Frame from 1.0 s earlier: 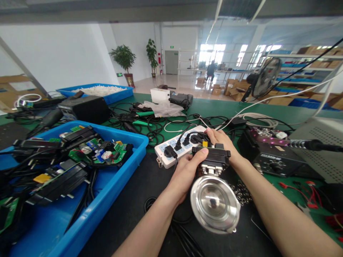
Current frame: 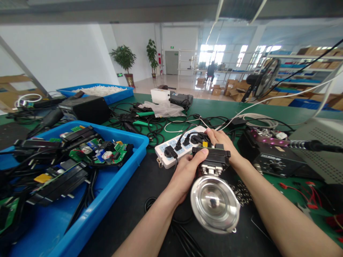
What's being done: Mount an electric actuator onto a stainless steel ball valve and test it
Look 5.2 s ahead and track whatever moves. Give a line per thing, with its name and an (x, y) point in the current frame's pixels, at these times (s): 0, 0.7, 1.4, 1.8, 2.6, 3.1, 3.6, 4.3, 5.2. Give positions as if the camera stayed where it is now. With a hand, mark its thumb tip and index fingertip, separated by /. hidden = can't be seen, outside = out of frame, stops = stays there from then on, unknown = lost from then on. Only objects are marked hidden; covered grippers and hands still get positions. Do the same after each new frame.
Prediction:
left hand: (206, 151)/(206, 156) (206, 150)/(207, 156) (206, 149)/(208, 158) (209, 151)/(212, 153) (209, 151)/(211, 157) (208, 152)/(210, 157) (208, 152)/(210, 156) (208, 151)/(210, 157) (209, 151)/(213, 154)

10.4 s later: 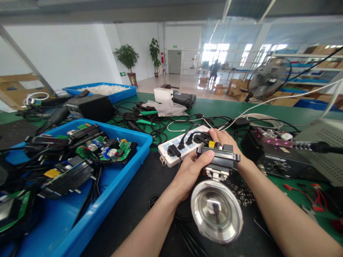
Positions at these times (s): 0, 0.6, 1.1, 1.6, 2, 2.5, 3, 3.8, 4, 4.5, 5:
right hand: (210, 131)/(209, 138) (210, 132)/(207, 136) (209, 133)/(207, 136) (209, 132)/(207, 137) (214, 125)/(215, 133) (214, 143)/(210, 142) (215, 144)/(211, 143) (213, 143)/(211, 144) (213, 143)/(211, 144) (214, 145)/(210, 143) (214, 144)/(212, 145)

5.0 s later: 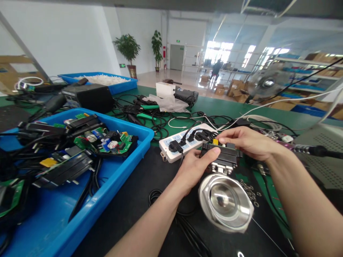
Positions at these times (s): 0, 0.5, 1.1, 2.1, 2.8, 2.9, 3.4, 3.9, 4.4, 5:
steel ball valve with black electric actuator: (224, 185) (224, 194) (227, 192) (226, 185) (224, 195) (224, 196) (217, 191) (219, 190) (221, 188) (222, 186)
left hand: (218, 150)/(215, 154) (224, 155)/(218, 153) (225, 155)/(216, 152) (220, 150)/(214, 158) (225, 156)/(216, 171) (224, 156)/(215, 172) (219, 153)/(224, 168) (219, 153)/(224, 166) (220, 152)/(227, 160) (219, 150)/(225, 157)
right hand: (218, 142)/(215, 143) (224, 144)/(222, 142) (224, 143)/(220, 143) (220, 142)/(216, 142) (230, 145)/(225, 144) (230, 146)/(226, 144) (227, 145)/(222, 144) (225, 144)/(222, 142) (219, 130)/(216, 133) (213, 129)/(208, 135)

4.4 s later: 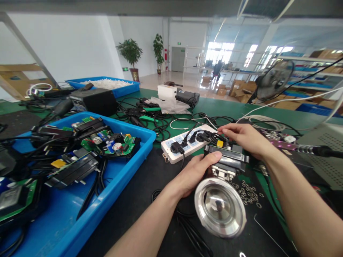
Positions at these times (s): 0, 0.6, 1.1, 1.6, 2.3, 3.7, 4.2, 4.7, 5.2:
right hand: (220, 131)/(217, 133) (214, 130)/(209, 136) (214, 131)/(210, 138) (212, 132)/(206, 132) (212, 129)/(208, 135) stops

